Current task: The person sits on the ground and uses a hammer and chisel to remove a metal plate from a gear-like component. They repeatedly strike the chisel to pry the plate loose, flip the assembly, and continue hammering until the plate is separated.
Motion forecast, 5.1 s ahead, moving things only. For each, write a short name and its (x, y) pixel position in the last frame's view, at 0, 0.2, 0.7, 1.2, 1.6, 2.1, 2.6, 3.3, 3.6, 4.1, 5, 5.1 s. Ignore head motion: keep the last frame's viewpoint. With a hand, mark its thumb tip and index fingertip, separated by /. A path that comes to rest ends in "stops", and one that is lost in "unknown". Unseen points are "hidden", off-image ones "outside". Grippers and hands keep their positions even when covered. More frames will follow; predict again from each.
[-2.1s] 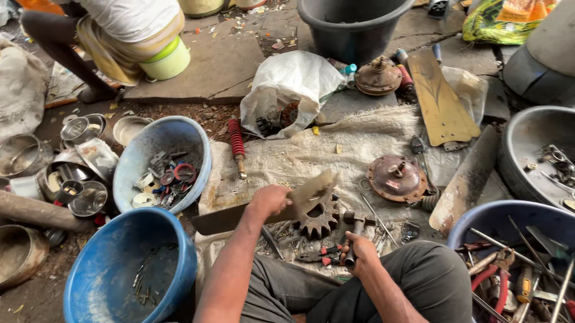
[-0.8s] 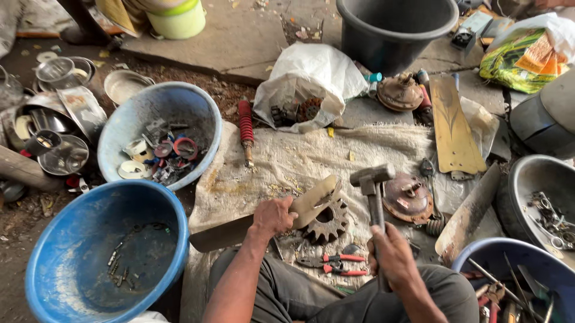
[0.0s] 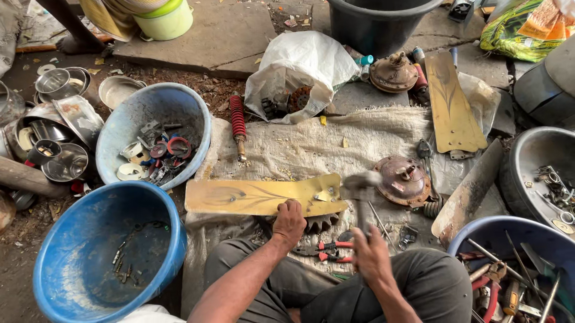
golden metal fan blade: (266, 196) (264, 199) (269, 200) (268, 197) (270, 189) (266, 199) (269, 196) (267, 196) (262, 193) (268, 187) stops
metal-handled hammer: (365, 214) (336, 217) (338, 215) (341, 214) (354, 199) (322, 230) (338, 219) (329, 225) (334, 213) (432, 206) (363, 195) (329, 209)
left hand: (296, 219)/(291, 211) (294, 221)/(290, 213) (229, 200)/(197, 191) (256, 197)/(259, 200) (254, 187)/(261, 200) (251, 191)/(258, 200) (254, 195)/(260, 215) (255, 196)/(262, 212) (251, 192)/(259, 201) (258, 187)/(263, 201) stops
right hand: (355, 231)/(354, 234) (332, 229)/(338, 233) (334, 227)/(342, 231) (337, 226)/(345, 233) (351, 218)/(353, 218) (325, 236)/(334, 243) (337, 222)/(338, 221) (331, 229)/(333, 237) (339, 232)/(337, 244) (398, 241)/(395, 230) (339, 213)/(340, 208) (334, 218)/(333, 229)

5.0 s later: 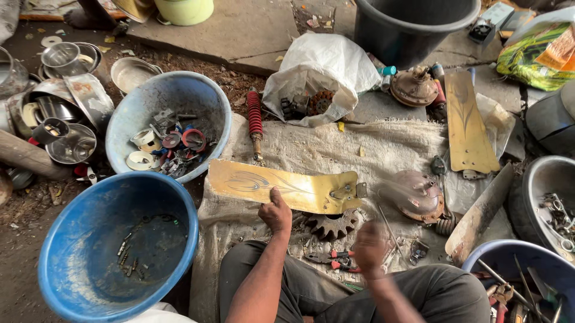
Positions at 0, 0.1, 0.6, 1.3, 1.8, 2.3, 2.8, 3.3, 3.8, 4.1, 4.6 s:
golden metal fan blade: (284, 188) (283, 187) (281, 192) (282, 193) (280, 191) (279, 194) (268, 199) (287, 210) (300, 212) (294, 214) (324, 193)
metal-handled hammer: (391, 208) (350, 218) (480, 261) (467, 248) (489, 195) (346, 245) (366, 257) (358, 268) stops
left hand: (274, 190)/(278, 201) (273, 189)/(276, 201) (270, 191)/(276, 211) (271, 194)/(278, 215) (268, 191)/(276, 211) (265, 195)/(271, 202) (262, 200)/(262, 200) (267, 205)/(270, 202) (273, 204)/(275, 202) (258, 213)/(268, 200) (277, 175)/(295, 168)
right hand: (358, 222)/(357, 217) (349, 227)/(346, 237) (383, 222)/(372, 217) (366, 219)/(366, 228) (410, 229)/(391, 227) (349, 252)/(343, 269) (353, 253)/(350, 260) (406, 227)/(401, 212) (387, 231)/(399, 219) (392, 240)/(398, 217) (395, 247)/(413, 226)

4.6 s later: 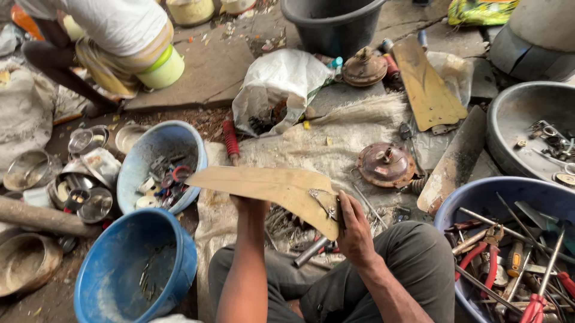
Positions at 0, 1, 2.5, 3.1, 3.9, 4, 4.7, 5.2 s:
golden metal fan blade: (268, 187) (264, 199) (259, 183) (262, 175) (266, 175) (262, 169) (264, 158) (261, 156)
red-handled pliers: (335, 249) (335, 249) (335, 249) (374, 224) (317, 246) (316, 247) (314, 241) (319, 243)
left hand: (232, 184)/(249, 174) (256, 197)/(258, 191) (259, 192)/(265, 184) (270, 191)/(274, 185) (267, 189)/(272, 182) (267, 189)/(271, 181) (266, 190)/(272, 181) (270, 192)/(274, 182)
right hand: (337, 214)/(342, 191) (315, 232)/(323, 206) (349, 255)/(353, 254) (368, 252)/(365, 225) (318, 262)/(302, 251) (316, 264)/(298, 252) (323, 257)/(306, 246) (320, 261)/(318, 254)

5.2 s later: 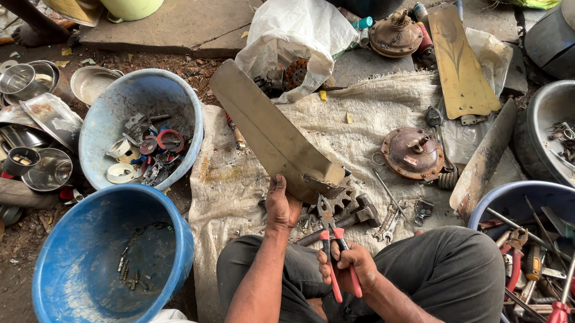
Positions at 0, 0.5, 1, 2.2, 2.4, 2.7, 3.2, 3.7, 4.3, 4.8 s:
golden metal fan blade: (272, 131) (274, 146) (263, 139) (238, 168) (237, 168) (237, 170) (237, 168) (237, 166) (222, 149) (221, 155)
red-handled pliers: (332, 239) (331, 228) (332, 236) (340, 222) (340, 222) (336, 224) (329, 236) (331, 229) (330, 229) (333, 234)
left hand: (280, 177)/(283, 164) (276, 177)/(278, 165) (280, 176)/(283, 171) (278, 183)/(279, 182) (279, 184)/(279, 181) (279, 184)/(280, 182) (277, 184)/(280, 182) (277, 186)/(280, 185) (298, 190)/(297, 186) (297, 192)/(299, 187)
right hand: (342, 265)/(340, 256) (335, 249)/(336, 241) (337, 260)/(329, 251) (348, 242)/(348, 219) (349, 241)/(349, 217) (345, 239)/(346, 232) (333, 260)/(328, 256) (337, 256)/(332, 233) (333, 255)/(335, 237) (334, 254)/(330, 255)

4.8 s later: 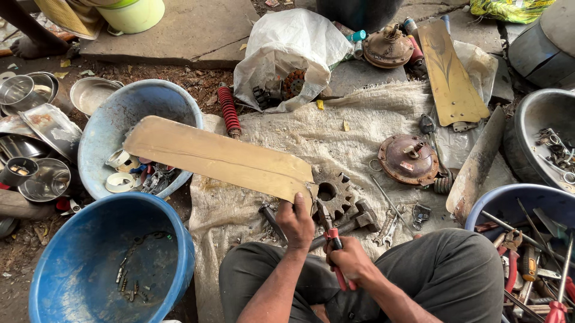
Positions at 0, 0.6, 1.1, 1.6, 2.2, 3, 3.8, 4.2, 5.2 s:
golden metal fan blade: (222, 159) (247, 170) (275, 163) (271, 158) (273, 145) (274, 134) (272, 158) (272, 165) (270, 168)
metal-handled hammer: (342, 229) (342, 229) (342, 229) (342, 229) (342, 229) (342, 229) (342, 229) (342, 229) (361, 233)
red-handled pliers: (332, 235) (350, 228) (363, 227) (339, 240) (341, 235) (339, 236) (383, 206) (383, 200) (391, 209)
left hand: (297, 194)/(298, 189) (281, 189)/(283, 184) (299, 188)/(300, 181) (296, 182)/(299, 182) (301, 183)/(303, 180) (306, 185)/(308, 185) (297, 184)/(299, 181) (284, 179)/(284, 175) (290, 182)/(288, 184)
right hand: (333, 255)/(330, 256) (348, 249)/(344, 243) (355, 235)/(351, 225) (340, 259)/(332, 252) (350, 251)/(337, 243) (343, 257)/(340, 259) (378, 225)/(376, 219) (366, 212)/(366, 210) (353, 214)/(355, 216)

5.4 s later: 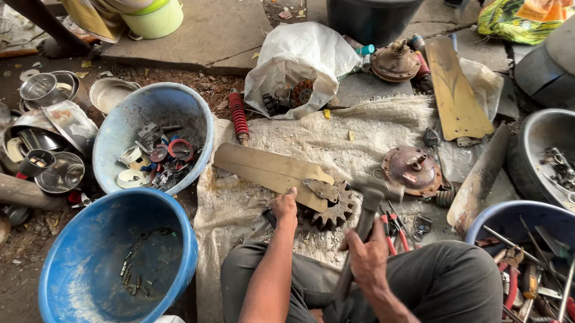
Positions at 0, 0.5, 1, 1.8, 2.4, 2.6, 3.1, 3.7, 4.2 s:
golden metal fan blade: (274, 172) (268, 165) (270, 158) (292, 159) (304, 198) (299, 194) (279, 204) (265, 223) (267, 223)
metal-handled hammer: (362, 231) (344, 197) (320, 204) (346, 260) stops
left hand: (294, 186)/(291, 188) (293, 188)/(292, 196) (292, 191)/(292, 196) (297, 172)/(300, 169) (355, 195)/(341, 187) (354, 189)/(343, 185) (335, 181)/(321, 184) (327, 181)/(308, 188) (324, 183)/(312, 188)
right hand: (352, 228)/(359, 225) (339, 214)/(350, 205) (320, 214)/(329, 216) (357, 191)/(362, 189) (363, 207)/(361, 204) (354, 203)/(357, 196) (335, 219)/(341, 214) (317, 242)/(315, 233) (329, 234)/(329, 232)

